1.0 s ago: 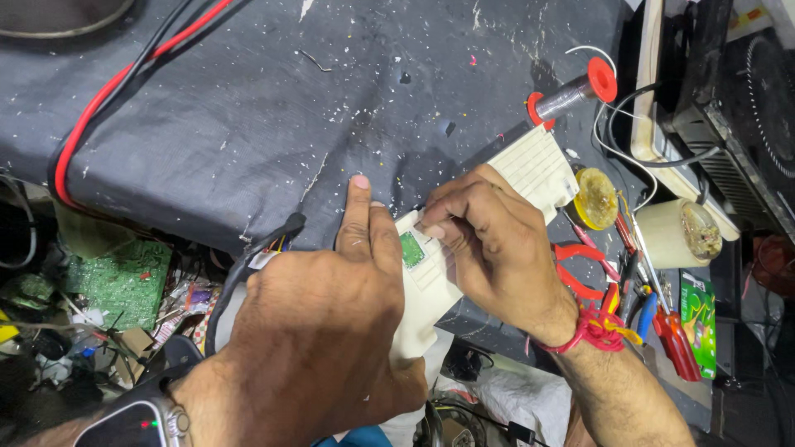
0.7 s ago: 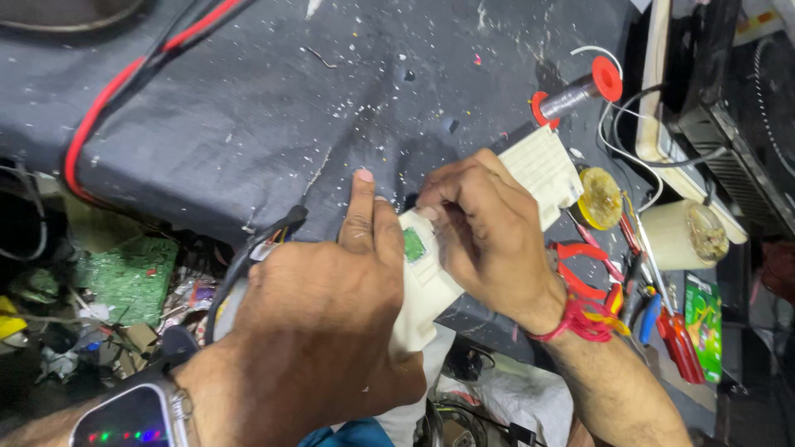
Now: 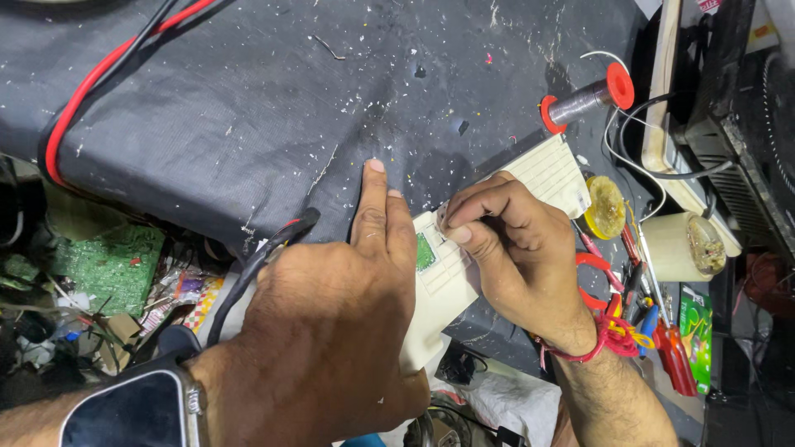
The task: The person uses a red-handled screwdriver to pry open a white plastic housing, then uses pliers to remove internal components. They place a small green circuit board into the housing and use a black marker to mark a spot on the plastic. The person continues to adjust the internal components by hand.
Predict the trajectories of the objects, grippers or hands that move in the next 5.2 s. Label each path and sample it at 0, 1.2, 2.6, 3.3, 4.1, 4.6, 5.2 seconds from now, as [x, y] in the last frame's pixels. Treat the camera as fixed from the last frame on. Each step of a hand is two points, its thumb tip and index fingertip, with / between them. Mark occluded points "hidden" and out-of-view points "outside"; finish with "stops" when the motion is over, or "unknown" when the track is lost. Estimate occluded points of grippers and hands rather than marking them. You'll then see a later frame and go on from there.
white plastic housing with small green circuit board: [484, 243] [502, 249] [491, 259] [493, 253] [493, 259] [489, 254] [498, 261]
left hand: [390, 376]/[367, 205] [423, 376]/[418, 191] [399, 377]/[397, 204] [389, 363]/[389, 214] [389, 328]/[401, 202] [385, 340]/[401, 205] [387, 339]/[393, 208]
right hand: [459, 224]/[463, 225] [462, 227]/[469, 228] [461, 235]/[463, 235] [463, 228]/[465, 229] [466, 240]/[470, 240] [470, 240]/[474, 241] [472, 247]/[478, 249]

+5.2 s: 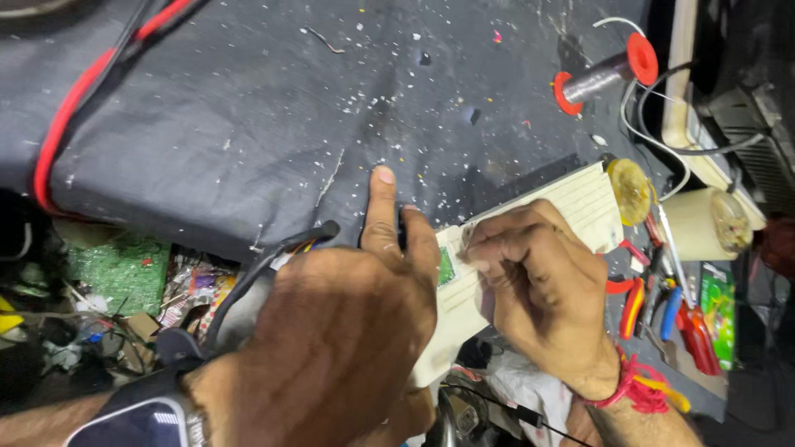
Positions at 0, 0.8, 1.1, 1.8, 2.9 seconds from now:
left hand: [388, 349]/[384, 208] [411, 316]/[406, 200] [405, 357]/[398, 218] [397, 320]/[404, 213] [389, 362]/[399, 213]
right hand: [474, 244]/[481, 249] [463, 233]/[469, 238] [484, 238]/[482, 240] [484, 246]/[483, 247] [497, 257]/[493, 260]

